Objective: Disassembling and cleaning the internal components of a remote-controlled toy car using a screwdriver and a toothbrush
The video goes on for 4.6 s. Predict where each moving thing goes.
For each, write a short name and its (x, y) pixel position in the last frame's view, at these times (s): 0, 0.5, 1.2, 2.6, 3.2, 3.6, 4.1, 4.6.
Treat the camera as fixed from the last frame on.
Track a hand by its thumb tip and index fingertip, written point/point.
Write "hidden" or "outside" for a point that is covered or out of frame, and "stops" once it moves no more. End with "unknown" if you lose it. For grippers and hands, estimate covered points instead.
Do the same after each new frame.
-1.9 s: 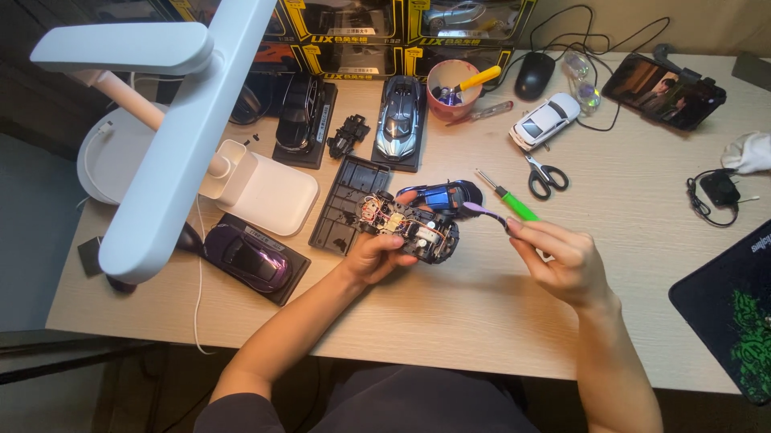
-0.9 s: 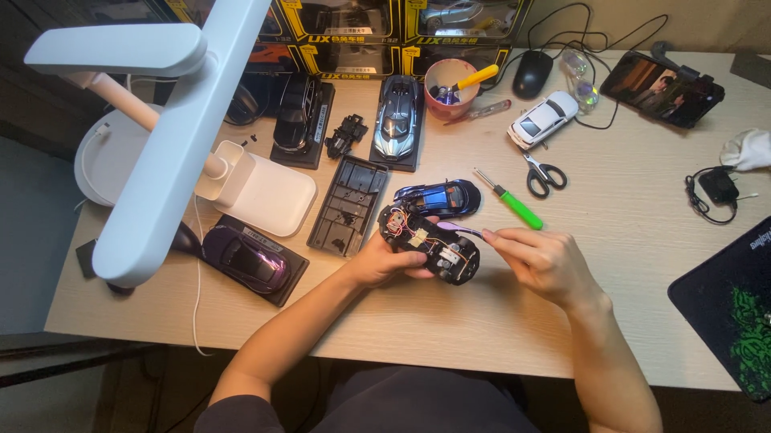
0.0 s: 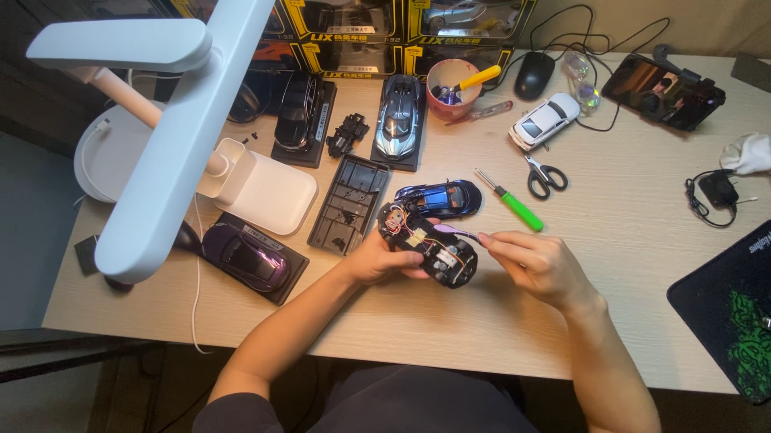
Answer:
black toy car chassis with wiring: (426, 244) (431, 251) (424, 237) (417, 219) (420, 223) (419, 222) (422, 224) (409, 215)
purple toothbrush: (475, 237) (472, 238) (481, 232) (462, 243) (460, 245) (460, 245) (458, 247) (471, 240)
left hand: (428, 261)/(439, 219) (431, 265)/(440, 225) (421, 256)/(430, 215) (427, 245)/(413, 196) (433, 249)/(417, 201) (430, 248)/(416, 198) (434, 252)/(420, 203) (426, 239)/(409, 190)
right hand: (490, 249)/(483, 249) (489, 249)/(482, 251) (500, 242)/(490, 244) (480, 252)/(471, 249) (479, 256)/(466, 252) (480, 255)/(469, 253) (481, 258)/(469, 256) (495, 248)/(484, 247)

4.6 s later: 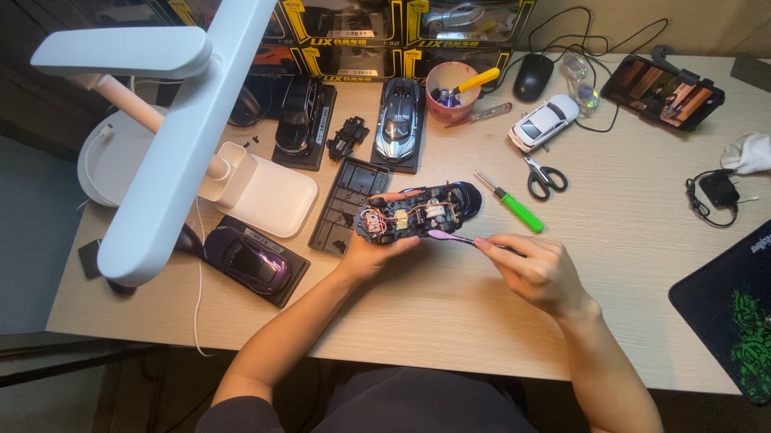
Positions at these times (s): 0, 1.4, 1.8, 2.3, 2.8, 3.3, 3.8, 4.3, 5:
black toy car chassis with wiring: (407, 218) (402, 215) (402, 217) (409, 222) (408, 222) (419, 232) (417, 229) (417, 229) (430, 249)
purple toothbrush: (470, 242) (482, 232) (478, 233) (476, 237) (492, 228) (476, 239) (485, 235) (486, 235) (494, 233)
left hand: (425, 241)/(407, 193) (419, 237)/(402, 190) (421, 240)/(403, 194) (427, 245)/(411, 197) (425, 246)/(411, 196) (433, 258)/(424, 209) (431, 256)/(420, 206) (433, 256)/(423, 204) (424, 269)/(438, 228)
right hand: (493, 250)/(482, 249) (501, 239)/(489, 241) (497, 244)/(487, 246) (496, 245)/(484, 246) (511, 237)/(500, 238) (502, 246)/(489, 247) (512, 241)/(498, 244) (512, 242)/(499, 245) (513, 242)/(502, 236)

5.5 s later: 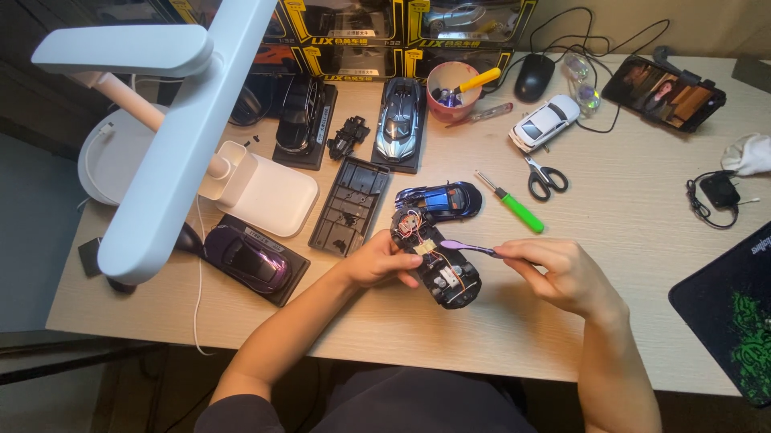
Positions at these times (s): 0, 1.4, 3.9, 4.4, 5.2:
black toy car chassis with wiring: (435, 257) (442, 256) (443, 271) stops
purple toothbrush: (485, 250) (524, 208) (737, 357) (735, 203) (480, 172)
blue toy car body shell: (438, 201) (438, 201) (459, 199) (472, 136) (433, 146)
left hand: (423, 262)/(435, 241) (441, 268)/(445, 237) (437, 223)/(429, 186) (440, 130)/(455, 146) (440, 128)/(449, 152)
right hand: (506, 256)/(498, 257) (538, 224)/(533, 209) outside (701, 231)/(770, 172) (513, 203)/(484, 180)

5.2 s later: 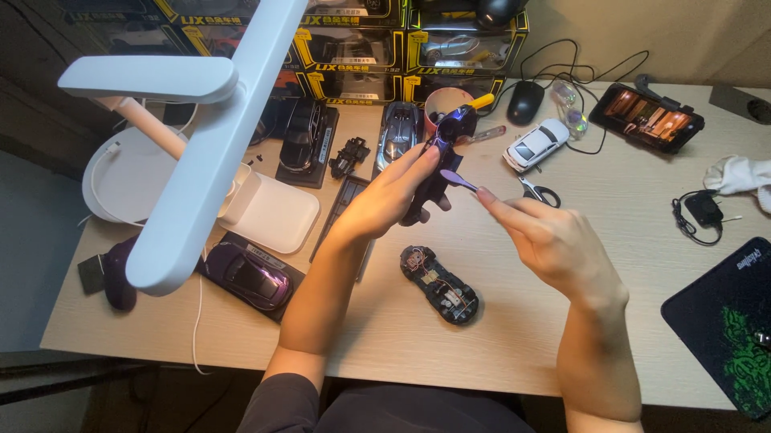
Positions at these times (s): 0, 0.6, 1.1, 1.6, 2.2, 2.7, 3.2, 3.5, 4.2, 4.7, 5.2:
purple toothbrush: (475, 190) (466, 206) (490, 192) (477, 208) (460, 195) (460, 191) (463, 197) (470, 207) (453, 214) (454, 220) (463, 218)
blue toy car body shell: (436, 165) (442, 172) (442, 171) (443, 171) (426, 136) (422, 140) (421, 158) (421, 171) (401, 183) (410, 179) (414, 179)
left hand: (437, 149)/(446, 171) (444, 153)/(458, 167) (440, 151)/(461, 171) (438, 148)/(454, 171) (404, 118)/(451, 126) (391, 125)/(446, 126) (392, 151)/(434, 143) (390, 162)/(431, 153) (354, 171)/(410, 160) (379, 159)/(428, 162) (383, 162)/(433, 163)
right hand: (506, 219)/(479, 197) (508, 224)/(475, 209) (524, 212)/(502, 191) (509, 225)/(487, 202) (490, 220)/(467, 205) (489, 224)/(468, 201) (489, 231)/(466, 205) (497, 246)/(475, 216) (492, 257)/(460, 217) (496, 259)/(464, 222) (499, 262)/(469, 225)

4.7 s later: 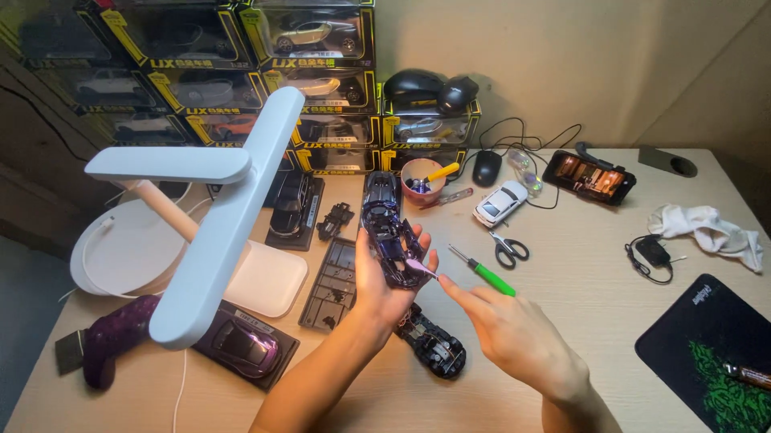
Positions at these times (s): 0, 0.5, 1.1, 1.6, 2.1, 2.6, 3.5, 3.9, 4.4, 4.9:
purple toothbrush: (434, 275) (442, 273) (447, 267) (438, 270) (438, 270) (424, 279) (419, 282) (424, 284) (428, 300) (431, 305)
blue toy car body shell: (393, 241) (396, 240) (400, 244) (384, 233) (386, 236) (391, 236) (381, 234) (396, 239) (414, 248) (415, 250)
left hand: (365, 224)/(408, 225) (368, 226)/(412, 225) (371, 227)/(416, 224) (348, 224)/(401, 211) (351, 224)/(407, 216) (357, 226)/(406, 219) (348, 226)/(398, 214) (360, 226)/(412, 220) (382, 236)/(440, 239) (382, 238)/(429, 232)
right hand: (474, 310)/(443, 277) (478, 312)/(447, 279) (479, 317)/(449, 279) (467, 318)/(442, 281) (465, 316)/(439, 280) (456, 327)/(432, 288) (452, 333)/(427, 289) (449, 331)/(430, 289) (432, 318)/(424, 276) (435, 328)/(427, 283)

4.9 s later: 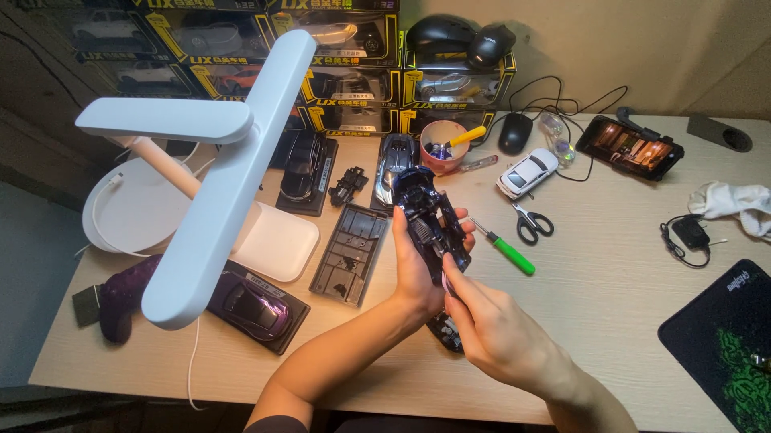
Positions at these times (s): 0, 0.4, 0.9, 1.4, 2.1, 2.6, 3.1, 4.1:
purple toothbrush: (446, 281) (443, 283) (441, 286) (448, 249) (440, 249) (446, 248) (518, 211) (522, 208)
blue toy car body shell: (430, 221) (428, 221) (419, 220) (428, 216) (426, 218) (426, 217) (457, 226) (458, 229)
left hand: (395, 208)/(447, 203) (393, 205)/(450, 207) (384, 202)/(446, 203) (394, 198)/(458, 207) (394, 198)/(457, 205) (394, 196)/(456, 205) (435, 194)/(493, 220) (437, 192)/(492, 224)
right hand: (449, 305)/(442, 258) (448, 303)/(439, 258) (446, 305)/(437, 261) (461, 294)/(450, 254) (467, 286)/(451, 251) (466, 293)/(450, 257) (538, 237)/(529, 215) (538, 239)/(530, 220)

